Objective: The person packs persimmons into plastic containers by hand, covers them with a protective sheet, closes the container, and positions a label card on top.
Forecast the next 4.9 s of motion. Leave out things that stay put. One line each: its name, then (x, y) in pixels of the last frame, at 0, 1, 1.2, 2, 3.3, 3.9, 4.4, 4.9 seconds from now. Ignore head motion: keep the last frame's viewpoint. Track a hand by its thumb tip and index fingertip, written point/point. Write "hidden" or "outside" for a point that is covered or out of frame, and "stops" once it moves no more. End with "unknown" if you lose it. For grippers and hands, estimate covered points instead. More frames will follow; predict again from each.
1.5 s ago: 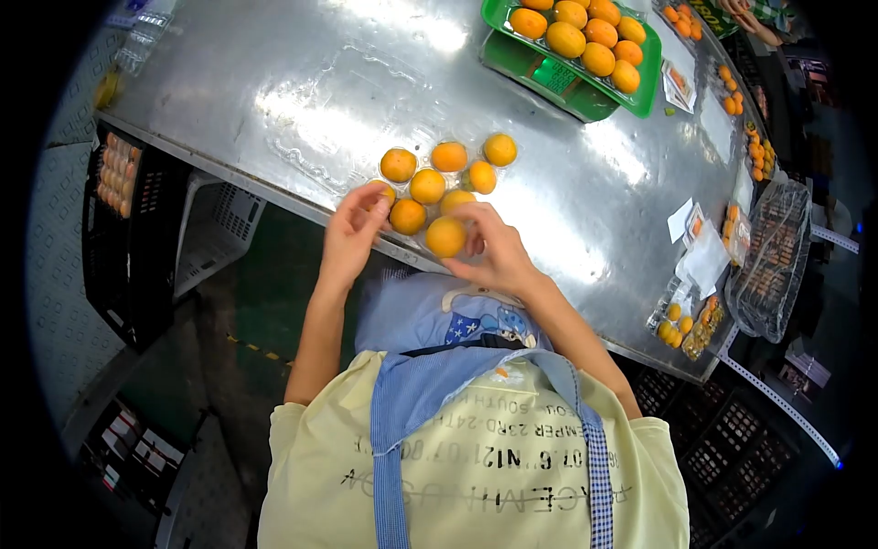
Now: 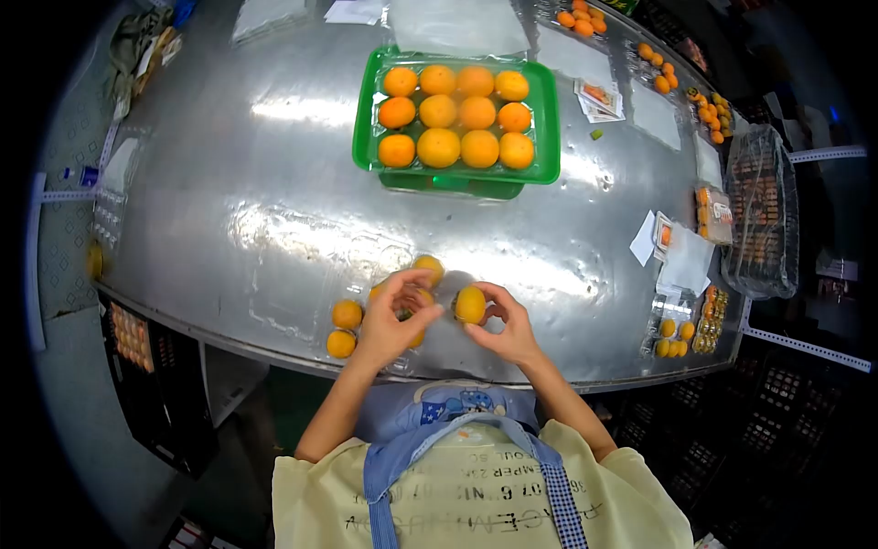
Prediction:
yellow-orange persimmon: (471, 305) (498, 281) (497, 282) (581, 191) (514, 116) stops
deep orange persimmon: (514, 118) (514, 118) (514, 118) (523, 110) (393, 332) (348, 295) (363, 286) (363, 286)
left hand: (439, 310)/(430, 273) (399, 139)/(396, 118) (484, 114)/(489, 91) (517, 109)/(525, 89) (392, 343)/(386, 316) (355, 301)/(344, 284) (346, 188)/(339, 174) (384, 38)/(374, 40)
right hand: (465, 328)/(475, 284) (490, 296)/(507, 269) (490, 297)/(507, 270) (565, 204)/(585, 178) (509, 267)/(506, 251) (495, 316)/(491, 304) (550, 223)/(546, 211) (539, 148)/(531, 148)

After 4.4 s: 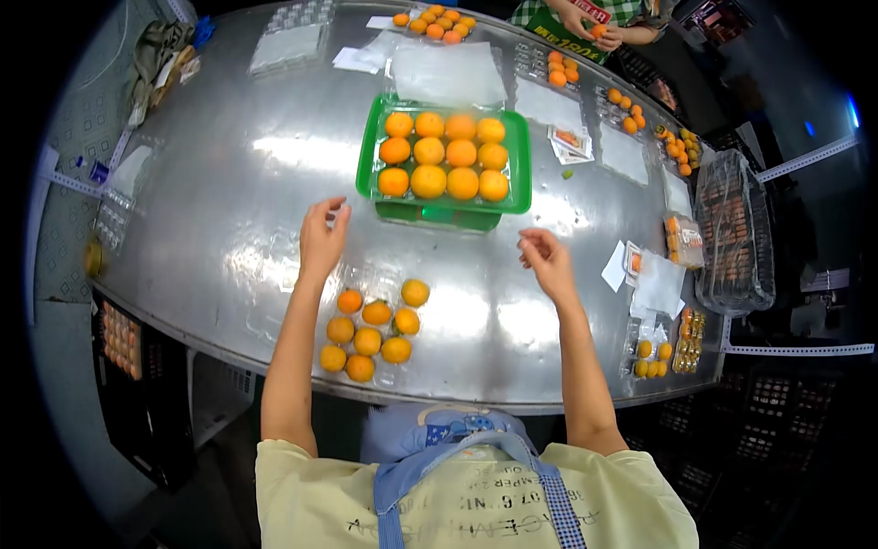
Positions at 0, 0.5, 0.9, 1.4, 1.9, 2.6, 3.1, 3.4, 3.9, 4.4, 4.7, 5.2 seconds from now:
clear clamshell container of persimmons: (444, 137) (446, 141) (447, 138) (538, 247) (553, 334) (543, 339) (549, 339) (547, 339) (552, 339) (565, 359) (560, 358) (553, 358)
yellow-orange persimmon: (492, 156) (492, 156) (493, 154) (592, 270) (588, 359) hidden hidden hidden (597, 359) hidden hidden hidden
white translucent protective sheet: (447, 74) (448, 70) (463, 61) (559, 147) (583, 276) (577, 269) (581, 270) (579, 268) (586, 268) (599, 339) (585, 352) (577, 361)
left hand: (349, 211)/(344, 199) (386, 87)/(377, 87) (400, 71)/(395, 72) (493, 160)/(485, 158) (528, 281)/(525, 277) (537, 273)/(525, 275) (542, 267)/(528, 278) (545, 280)/(526, 281) (533, 285)/(527, 277) (542, 327)/(552, 323) (538, 337)/(549, 334) (531, 363)/(530, 344)
right hand: (522, 245)/(519, 236) (512, 183)/(507, 184) (512, 181)/(508, 180) (606, 302)/(601, 298) (595, 378)/(591, 377) (559, 302)/(559, 288) (564, 302)/(563, 288) (561, 302)/(560, 288) (577, 295)/(575, 282) (614, 339)/(604, 332) (622, 345)/(603, 346) (599, 366)/(598, 359)

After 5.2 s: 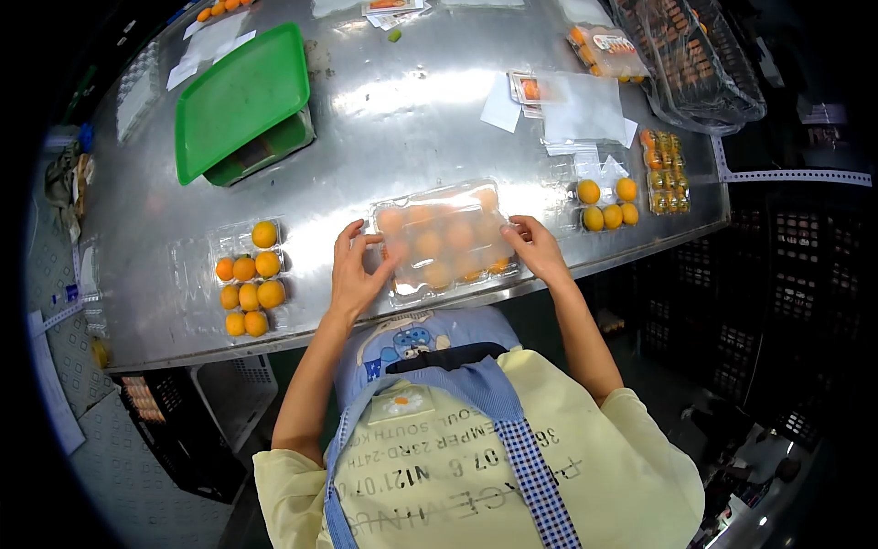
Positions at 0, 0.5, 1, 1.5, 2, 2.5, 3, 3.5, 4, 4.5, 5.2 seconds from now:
clear clamshell container of persimmons: (443, 242) (443, 240) (446, 241) (450, 240) (449, 241) (456, 241) (452, 246) (454, 245) (446, 242) (438, 233) (427, 224)
white translucent protective sheet: (443, 237) (443, 237) (446, 238) (451, 236) (449, 238) (457, 238) (453, 242) (455, 241) (447, 238) (438, 229) (426, 220)
left hand: (388, 259)/(378, 237) (405, 283)/(390, 273) (411, 297)/(390, 289) (410, 300)/(402, 292) (404, 298)/(400, 293) (397, 297)/(399, 297) (393, 299)/(393, 298) (396, 300)/(395, 295) (394, 302)/(394, 301) (388, 290)/(385, 289) (405, 273)/(407, 275)
right hand: (504, 233)/(514, 224) (495, 266)/(506, 259) (511, 261)/(518, 251) (518, 257)/(511, 259) (508, 265)/(507, 267) (502, 293)/(506, 287) (444, 290)/(444, 281) (437, 290)/(438, 286) (484, 297)/(477, 294) (477, 271)/(470, 275) (467, 262)/(465, 267)

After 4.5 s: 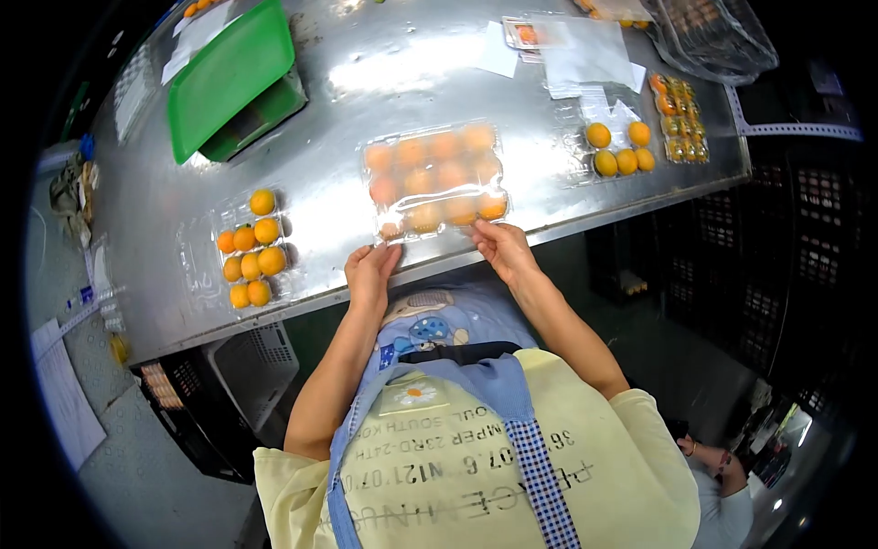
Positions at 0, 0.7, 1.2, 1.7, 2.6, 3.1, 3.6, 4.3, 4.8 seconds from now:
clear clamshell container of persimmons: (435, 181) (423, 173) (427, 174) (434, 185) (439, 184) (423, 192) (303, 315) (228, 469) (200, 450)
white translucent protective sheet: (435, 177) (422, 169) (426, 170) (433, 180) (440, 181) (422, 188) (300, 317) (227, 473) (197, 453)
left hand: (386, 245)/(384, 245) (404, 228)/(407, 230) (382, 243)/(386, 253) (365, 214)/(365, 224) (375, 213)/(377, 218) (380, 213)/(363, 209) (304, 369)/(276, 345) (253, 497)/(248, 486) (214, 475)/(208, 460)
right hand: (480, 220)/(474, 226) (469, 211)/(468, 217) (495, 215)/(494, 223) (498, 186)/(496, 189) (505, 198)/(504, 198) (489, 192)/(497, 175) (348, 272)/(341, 236) (186, 444)/(211, 451) (195, 457)/(200, 442)

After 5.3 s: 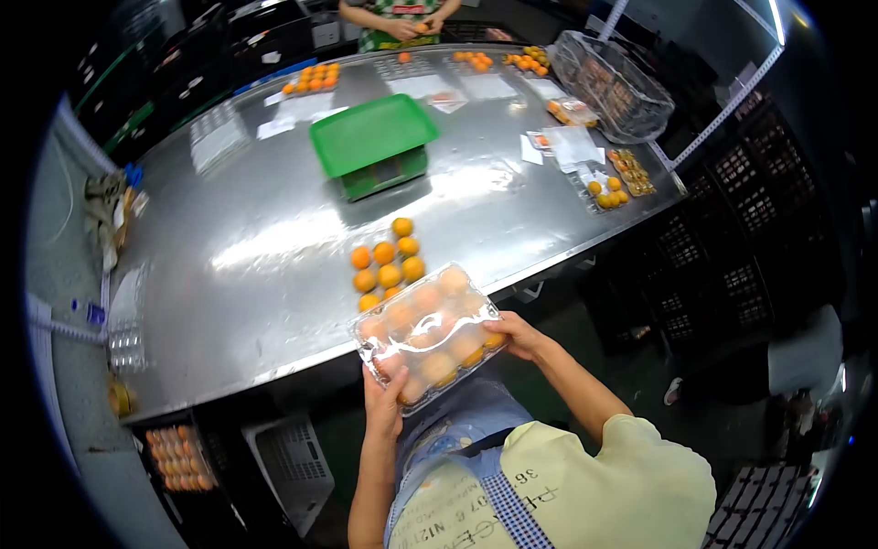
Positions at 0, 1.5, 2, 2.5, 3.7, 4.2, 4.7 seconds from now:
clear clamshell container of persimmons: (428, 336) (522, 220) stops
white translucent protective sheet: (428, 334) (523, 218) stops
printed fruit label sticker: hidden (538, 126) (535, 130) (522, 146) (506, 176) stops
printed fruit label card: (540, 140) (537, 130) (534, 132) (522, 144) (525, 136) (535, 134) (537, 128)
left hand: (407, 372)/(384, 347) (485, 229)/(474, 222) (483, 227)/(472, 223) (528, 148)/(520, 150) (501, 174)/(498, 178) stops
right hand: (485, 323)/(469, 320) (543, 133)/(539, 129) (538, 132)/(540, 131) (542, 159)/(542, 153) (532, 144)/(529, 149) (539, 142)/(536, 146) (519, 131)/(514, 135)

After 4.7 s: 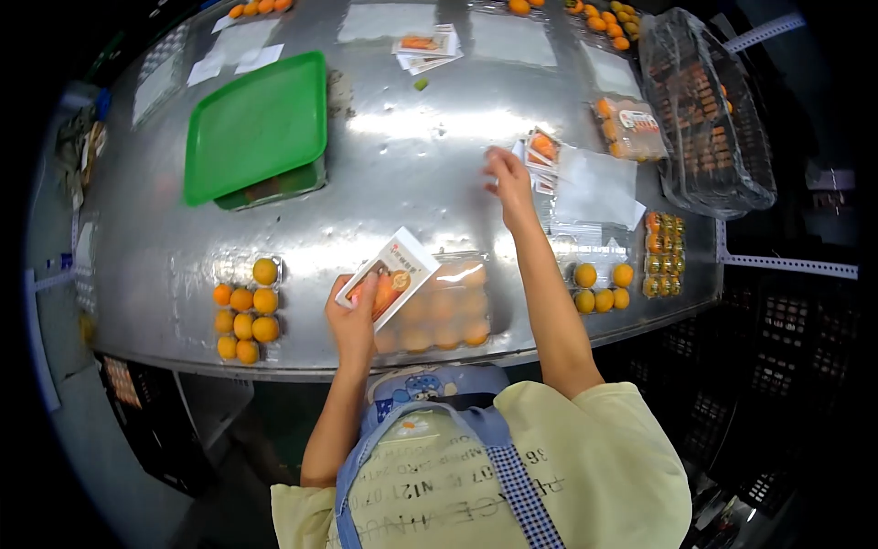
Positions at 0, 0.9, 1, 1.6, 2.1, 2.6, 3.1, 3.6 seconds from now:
printed fruit label sticker: (388, 279) (377, 346) (375, 348) (371, 352) (380, 353) (429, 357) (497, 289) (464, 306)
white label backing paper: hidden (370, 322) (365, 329) (367, 333) (376, 327) (290, 328) (377, 255) (467, 193)
left hand: (373, 277)/(371, 283) (388, 336)/(383, 327) (384, 338)/(376, 332) (350, 325)/(361, 345) (354, 313)/(371, 330) (257, 299)/(271, 292) (340, 227)/(356, 227) (424, 275)/(417, 279)
right hand: (488, 160)/(483, 157) (391, 332)/(388, 323) (389, 337)/(385, 329) (384, 345)/(379, 345) (391, 341)/(385, 342) (443, 362)/(450, 359) (525, 304)/(526, 300) (497, 309)/(497, 307)

